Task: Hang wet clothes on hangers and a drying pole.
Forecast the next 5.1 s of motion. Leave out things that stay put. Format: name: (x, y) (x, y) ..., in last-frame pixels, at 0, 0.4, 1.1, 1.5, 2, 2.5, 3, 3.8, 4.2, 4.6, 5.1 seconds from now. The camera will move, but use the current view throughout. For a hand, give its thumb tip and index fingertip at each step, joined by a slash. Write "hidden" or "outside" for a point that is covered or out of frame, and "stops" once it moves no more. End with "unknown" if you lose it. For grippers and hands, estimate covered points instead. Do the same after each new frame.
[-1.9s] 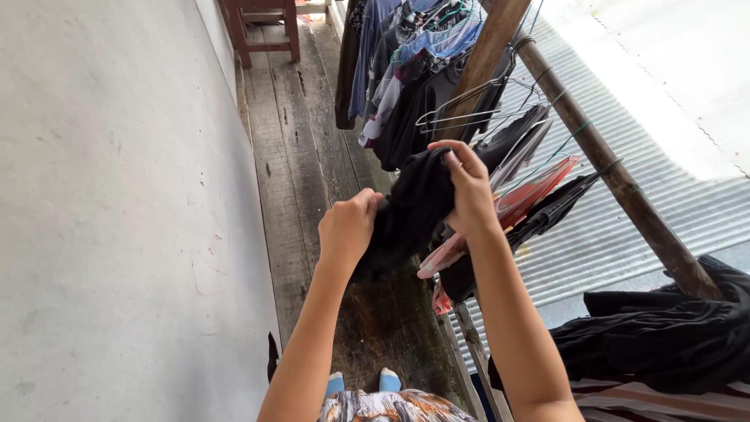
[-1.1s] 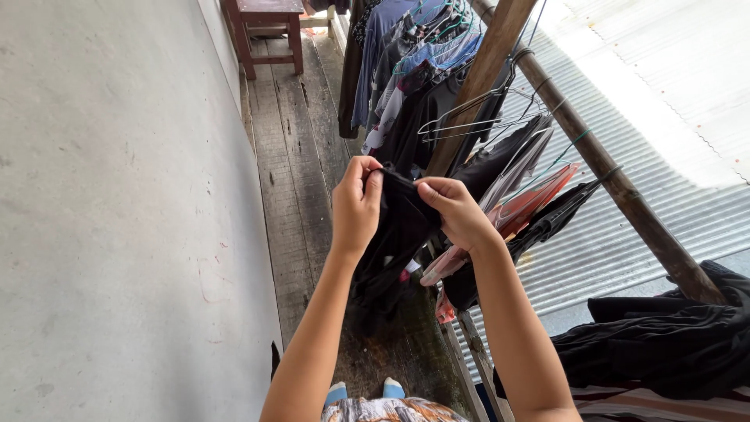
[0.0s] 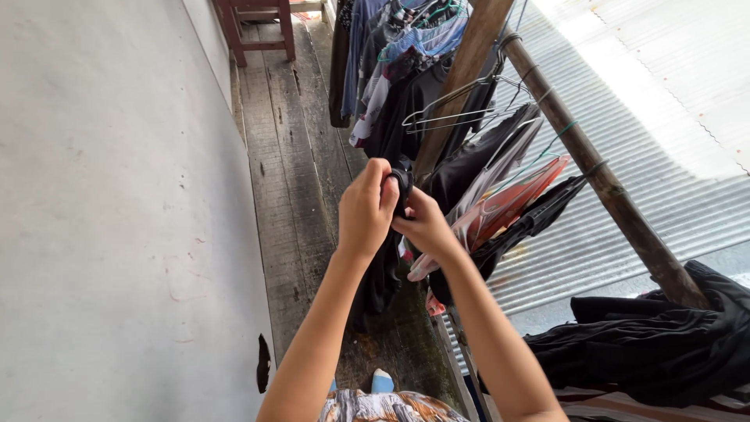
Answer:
black top with neck tag: (384, 252) (394, 218) (373, 115) (367, 113) (365, 146) (364, 204) (339, 275) (313, 246) (328, 254) (331, 247) (315, 220)
dark wire hanger: hidden hidden (460, 99) (460, 101) (451, 89) (450, 117) (437, 165) (386, 182) (361, 149) (340, 169) (292, 173)
left hand: (392, 175)/(387, 175) (379, 183)/(380, 183) (375, 131)/(375, 112) (369, 123)/(369, 122) (361, 119)/(365, 108) (367, 156)/(369, 148) (328, 192)/(327, 195) (325, 178)/(322, 182) (313, 173)/(313, 172) (288, 182)/(288, 182) (235, 188)/(238, 175)
right hand: (388, 218)/(386, 194) (424, 181)/(421, 173) (415, 123)/(422, 128) (417, 128)/(424, 127) (406, 121)/(407, 124) (372, 154)/(374, 157) (357, 177)/(352, 171) (359, 168)/(348, 163) (330, 237)/(324, 228) (369, 261)/(375, 249) (418, 194)/(410, 194)

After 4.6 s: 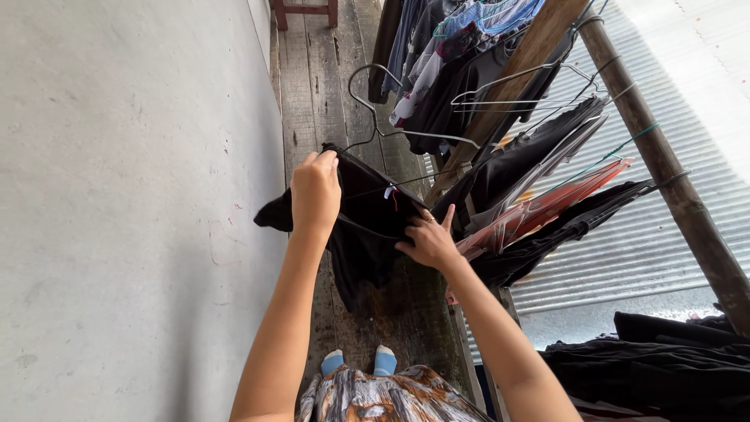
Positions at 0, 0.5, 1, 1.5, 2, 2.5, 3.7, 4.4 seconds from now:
black top with neck tag: (366, 229) (355, 200) (378, 197) (385, 222) (408, 206) (411, 221) (396, 224) (393, 225)
dark wire hanger: (393, 150) (339, 149) (393, 113) (410, 136) (456, 132) (446, 142) (429, 160) (463, 144)
left hand: (334, 158)/(333, 157) (280, 158)/(283, 145) (330, 130)/(325, 120) (309, 124)/(309, 135) (331, 156)/(326, 160) (375, 162)/(369, 162) (357, 161)/(348, 165) (293, 189)/(294, 188)
right hand: (400, 246)/(406, 234) (463, 183)/(455, 182) (447, 144)/(451, 125) (466, 124)/(477, 125) (512, 122)/(517, 130) (486, 135)/(496, 136) (440, 155)/(448, 147) (479, 132)/(490, 135)

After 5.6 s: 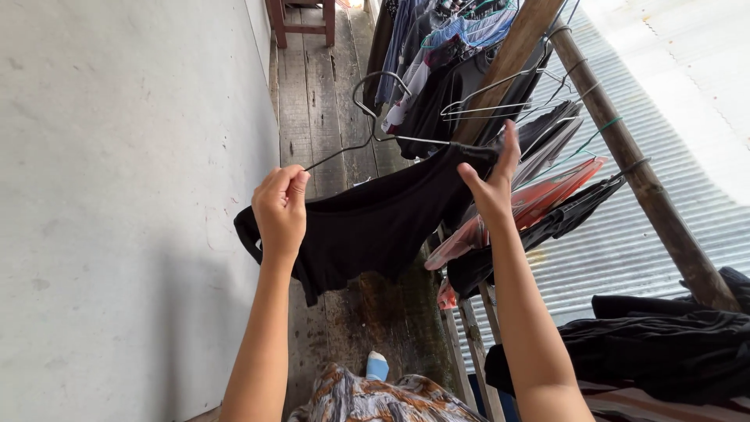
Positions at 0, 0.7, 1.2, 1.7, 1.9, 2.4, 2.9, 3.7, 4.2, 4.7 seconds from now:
black top with neck tag: (369, 229) (388, 242) (417, 290) (497, 280) (509, 262) (551, 255) (547, 261) (539, 255) (545, 253) (545, 253)
dark wire hanger: (377, 150) (365, 196) (451, 268) (563, 280) (574, 262) (595, 220) (577, 224) (586, 229) stops
black T-shirt with printed label: (650, 346) (650, 346) (650, 346) (650, 346) (650, 346) (650, 346) (650, 346) (650, 346) (650, 346) (711, 320)
navy blue garment: (709, 369) (709, 369) (709, 369) (709, 369) (709, 369) (709, 369) (709, 369) (709, 369) (736, 314) (732, 366)
left hand: (307, 169)/(303, 177) (292, 225)/(295, 228) (376, 281)/(375, 284) (505, 319)/(502, 319) (520, 308)/(521, 310) (541, 257)/(543, 262) (536, 239)/(537, 243) (545, 252)/(553, 244) (642, 295)/(656, 293) (739, 354)/(722, 309)
right hand: (460, 163)/(509, 120) (436, 267)/(434, 271) (497, 301)/(491, 305) (568, 296)/(551, 284) (574, 284)/(560, 271) (602, 254)/(609, 243) (558, 256)/(587, 257) (573, 267)/(577, 256) (735, 306)/outside outside

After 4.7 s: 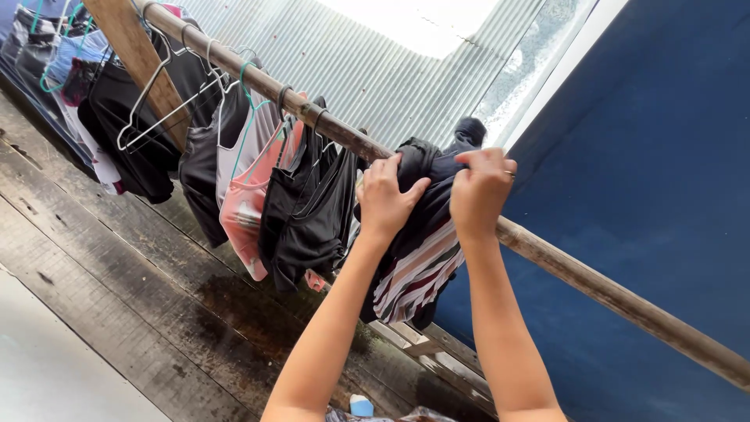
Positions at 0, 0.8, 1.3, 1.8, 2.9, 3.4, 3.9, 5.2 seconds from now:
black T-shirt with printed label: (412, 164) (353, 143) (219, 253) (110, 345) (1, 289) (12, 298) (62, 302) (57, 271)
navy blue garment: (451, 182) (423, 200) stops
left hand: (426, 180)/(398, 156) (323, 181)/(319, 152) (152, 295)/(140, 260) (1, 314)/(38, 315) outside outside outside outside
right hand: (466, 167)/(460, 160) (405, 171)/(413, 139) (271, 234)/(271, 211) (82, 386)/(20, 282) (71, 360)/(56, 269) (69, 357)/(72, 325) (95, 309)/(93, 267) (27, 269)/outside

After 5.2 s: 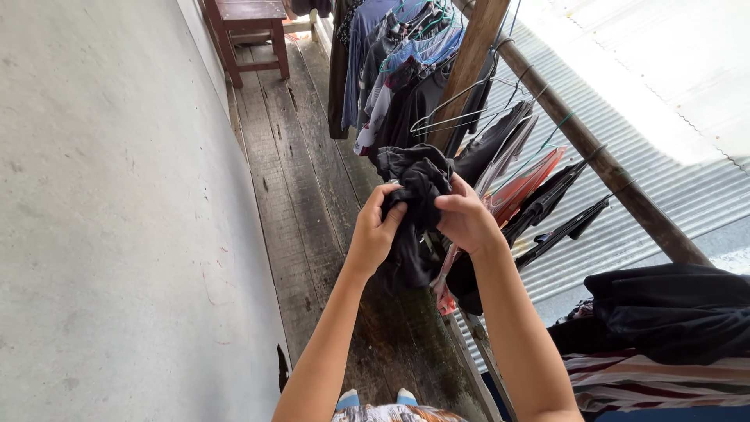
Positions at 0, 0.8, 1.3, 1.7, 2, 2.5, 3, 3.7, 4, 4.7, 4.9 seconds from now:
black T-shirt with printed label: (412, 199) (370, 245) (383, 251) (389, 231) (393, 212) (390, 172) (369, 161) (392, 143) (385, 153) (372, 208) (371, 226)
dark wire hanger: (469, 100) (469, 100) (469, 100) (469, 100) (469, 100) (469, 100) (467, 99) (465, 86) (465, 79) (443, 102) (452, 119)
left hand: (405, 202)/(406, 189) (359, 197)/(376, 189) (363, 204)/(365, 210) (336, 199)/(338, 201) (320, 191)/(317, 185) (363, 136)/(367, 135) (368, 131)/(371, 134) (388, 118)/(392, 121) (389, 118)/(393, 118) (372, 142)/(372, 146) (369, 156)/(369, 153)
right hand: (439, 196)/(426, 164) (411, 200)/(415, 166) (441, 173)/(435, 172) (430, 170)/(426, 166) (442, 139)/(443, 132) (415, 142)/(414, 148) (431, 134)/(436, 136) (427, 128)/(432, 130) (418, 127)/(423, 128) (376, 154)/(373, 157) (381, 159)/(375, 169)

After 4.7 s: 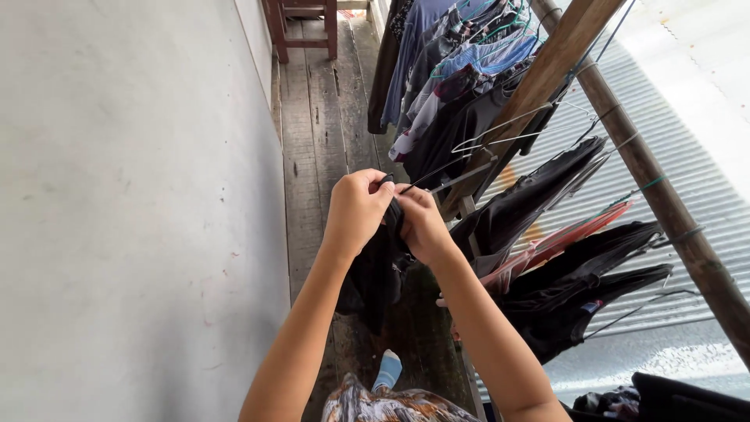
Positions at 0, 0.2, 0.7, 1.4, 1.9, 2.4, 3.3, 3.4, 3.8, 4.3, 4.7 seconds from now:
black T-shirt with printed label: (377, 264) (373, 283) (358, 296) (350, 275) (374, 294) (397, 300) (380, 303) (378, 303) (383, 298) (382, 319) (384, 304)
dark wire hanger: (492, 152) (501, 175) (505, 253) (461, 178) (424, 196) (453, 228) (409, 218) (377, 232) (368, 236) (383, 257) (414, 244)
left hand: (390, 181)/(391, 184) (383, 204)/(384, 196) (363, 248)/(349, 251) (327, 223)/(318, 221) (307, 253)/(314, 235) (326, 262)/(341, 248) (342, 241)/(326, 250) (356, 237)/(339, 240) (347, 246)/(331, 248) (372, 243)/(346, 252) (363, 249)/(352, 244)
right hand: (395, 191)/(391, 194) (401, 197)/(391, 208) (401, 213)/(383, 220) (385, 265)/(384, 259) (484, 247)/(470, 221) (505, 214)/(490, 225) (518, 206)/(493, 224) (499, 208)/(479, 228) (500, 240)/(485, 219) (451, 245)/(439, 218) (473, 214)/(483, 220)

